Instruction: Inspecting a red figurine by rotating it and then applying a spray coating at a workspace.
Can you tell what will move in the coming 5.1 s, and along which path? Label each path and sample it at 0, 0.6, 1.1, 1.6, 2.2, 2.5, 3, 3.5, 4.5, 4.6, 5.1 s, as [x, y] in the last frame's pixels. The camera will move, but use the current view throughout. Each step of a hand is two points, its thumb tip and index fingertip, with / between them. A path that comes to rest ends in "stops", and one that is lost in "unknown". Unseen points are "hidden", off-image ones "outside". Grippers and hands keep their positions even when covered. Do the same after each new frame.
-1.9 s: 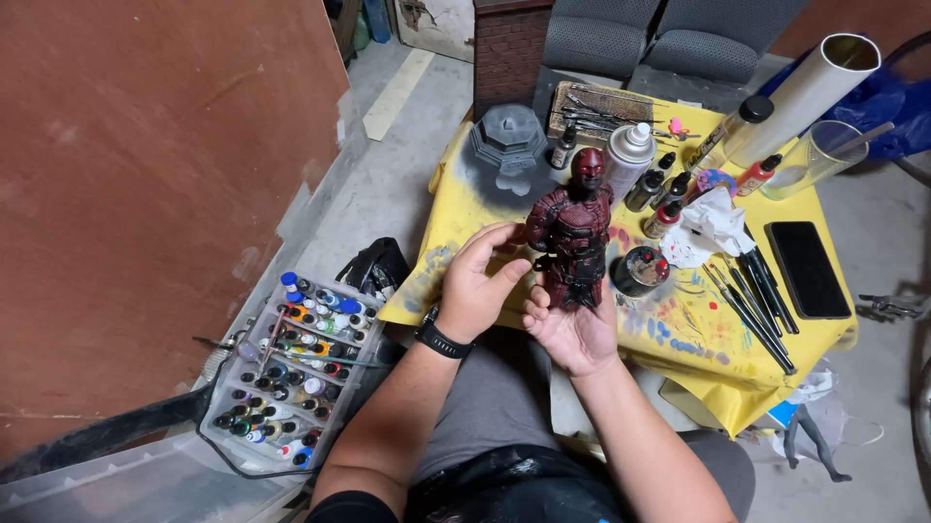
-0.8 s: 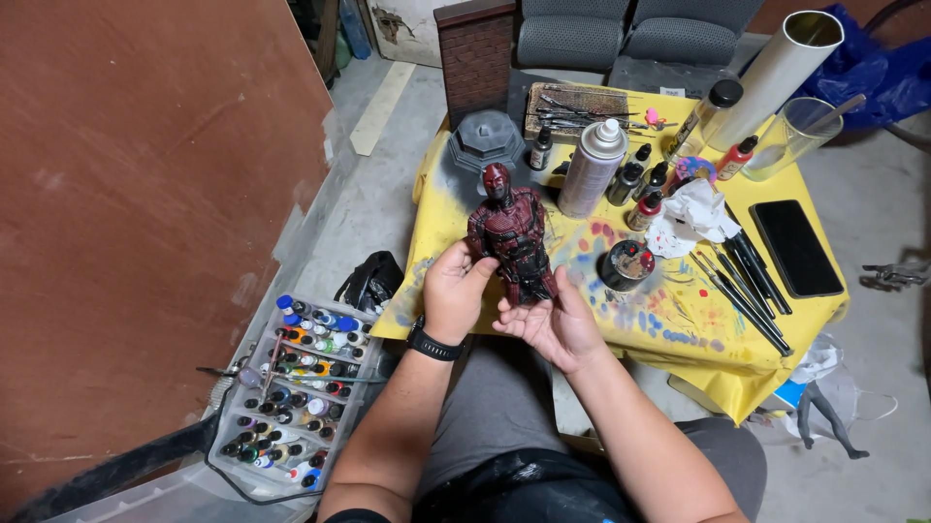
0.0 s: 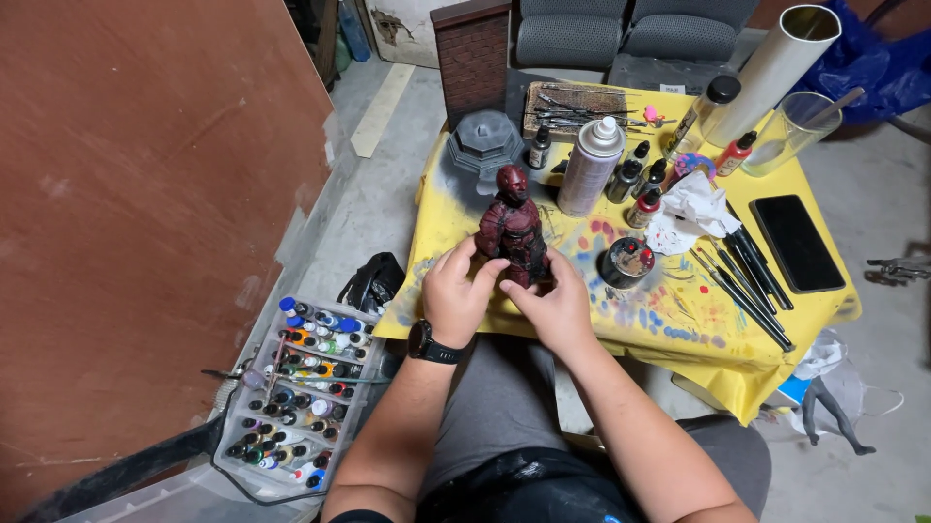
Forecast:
red and black painted figurine: [514, 232] [512, 203] [508, 194] [504, 194] [502, 197] [494, 198] [498, 199] [505, 192] [531, 205] [528, 204] [466, 198]
left hand: [504, 259]/[486, 237] [468, 250]/[456, 258] [451, 249]/[460, 248] [462, 246]/[458, 259] [458, 253]/[462, 244] [469, 250]/[483, 238] [471, 261]/[485, 263] [485, 253]/[512, 251] [512, 252]/[523, 250] [511, 251]/[522, 249] [451, 251]/[501, 257]
right hand: [504, 285]/[532, 251] [503, 267]/[523, 255] [501, 254]/[520, 250] [507, 243]/[518, 251] [501, 242]/[509, 256] [489, 258]/[513, 250] [491, 258]/[536, 236] [493, 257]/[539, 234] [507, 276]/[521, 241] [510, 279]/[521, 246] [522, 289]/[530, 253]

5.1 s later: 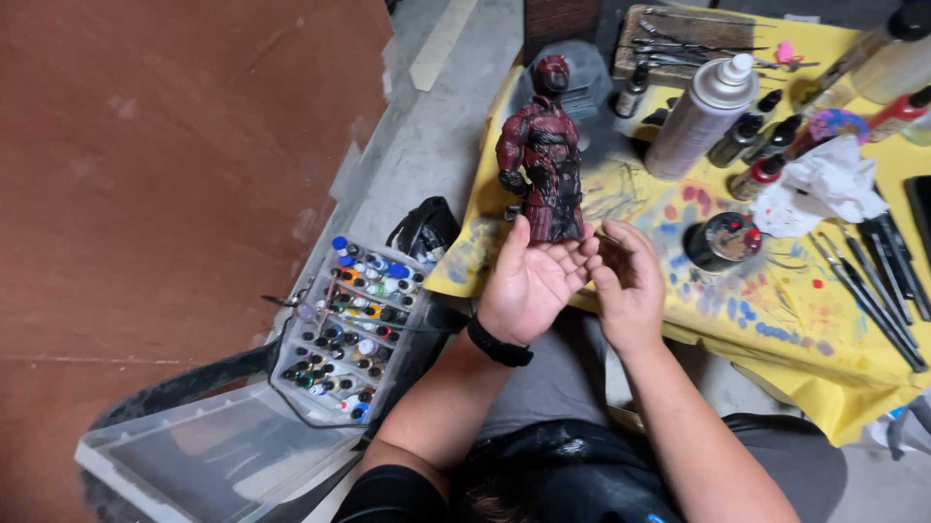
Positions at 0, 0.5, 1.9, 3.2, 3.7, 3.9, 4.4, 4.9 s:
red and black painted figurine: [544, 154] [519, 160] [533, 158] [720, 192] [663, 186] [653, 188] [610, 171] [515, 133]
left hand: [519, 215]/[577, 228] [511, 204]/[564, 219] [525, 207]/[565, 221] [489, 319]/[605, 212] [592, 269]/[611, 233] [600, 255]/[625, 231] [599, 228]/[637, 215] [486, 193]/[554, 189]
right hand: [597, 267]/[611, 224] [598, 260]/[606, 234] [599, 258]/[606, 235] [665, 286]/[695, 228] [628, 277]/[657, 239] [611, 271]/[658, 242] [588, 263]/[643, 239] [568, 338]/[581, 314]

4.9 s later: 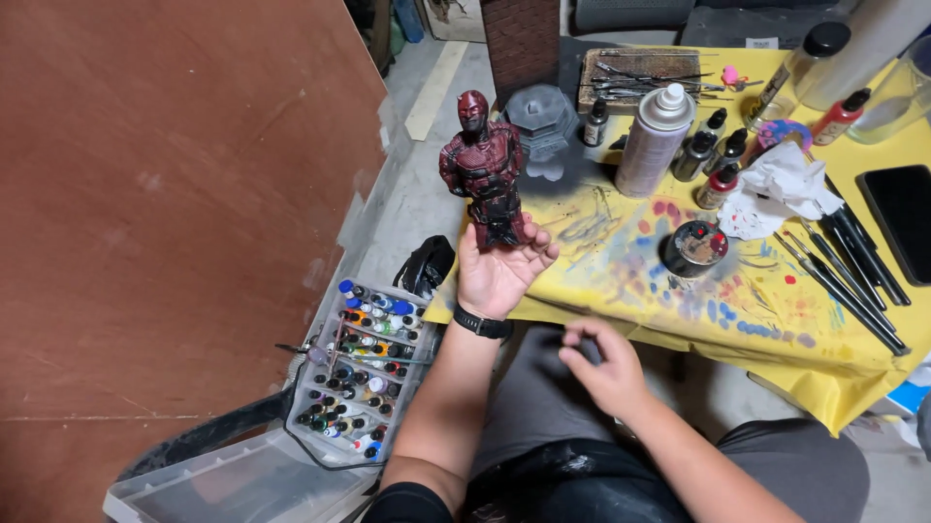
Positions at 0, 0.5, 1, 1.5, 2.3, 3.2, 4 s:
red and black painted figurine: [486, 170] [499, 150] [525, 126] [508, 122] [507, 122] [506, 115] [549, 87]
left hand: [466, 225]/[526, 215] [497, 199]/[543, 197] [513, 174]/[557, 166] [501, 168]/[543, 162] [510, 158]/[553, 157] [523, 170]/[526, 164] [537, 140]/[549, 133]
right hand: [559, 353]/[568, 328] [655, 391]/[662, 391] [644, 392]/[652, 396] stops

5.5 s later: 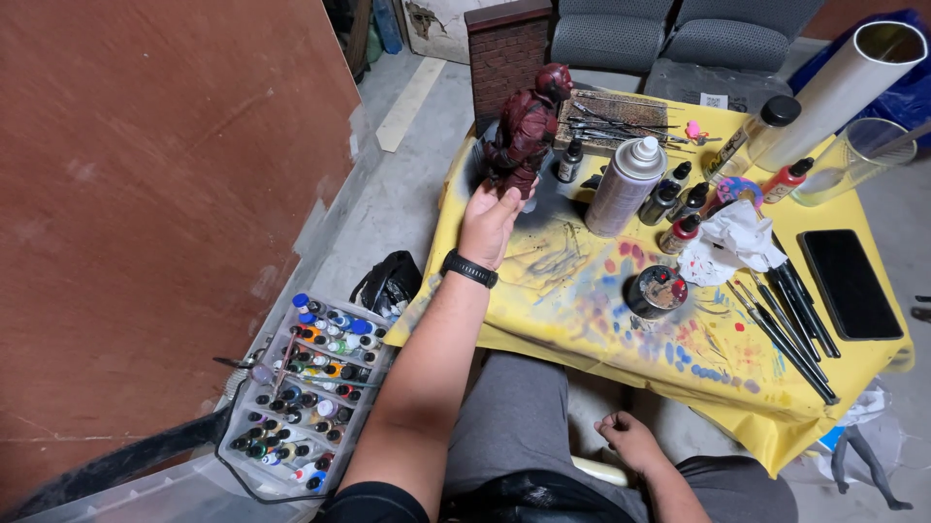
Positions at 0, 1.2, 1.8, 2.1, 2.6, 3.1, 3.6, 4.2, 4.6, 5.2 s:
red and black painted figurine: [522, 134] [493, 137] [503, 137] [504, 136] [504, 137] [504, 135] [504, 135] [495, 130] stops
left hand: [516, 189]/[514, 164] [473, 175]/[520, 171] stops

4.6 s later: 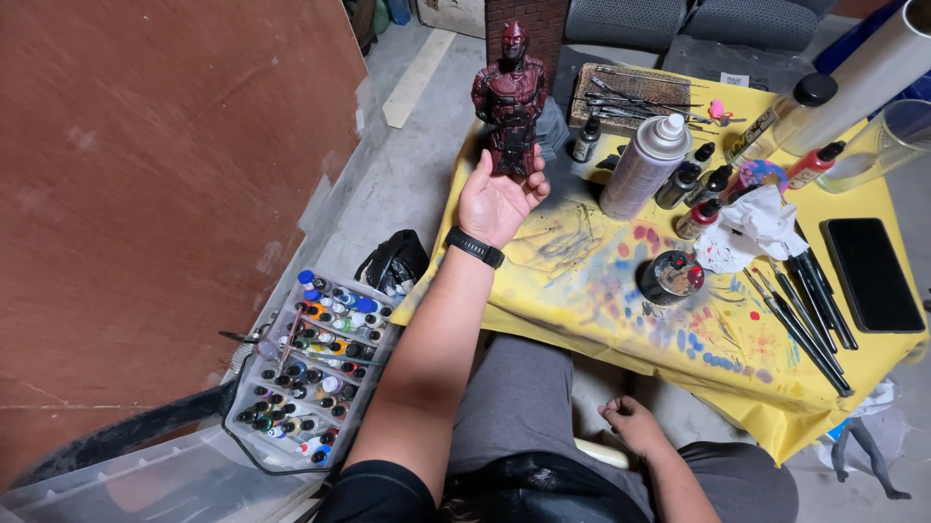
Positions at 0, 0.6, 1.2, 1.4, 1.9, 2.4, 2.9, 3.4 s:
right hand: [599, 407]/[609, 414] [599, 408]/[608, 415] [598, 408]/[608, 414] [599, 408]/[608, 415] [599, 408]/[608, 415] [598, 407]/[608, 413] [579, 420]/[572, 403] [608, 158]/[703, 68]

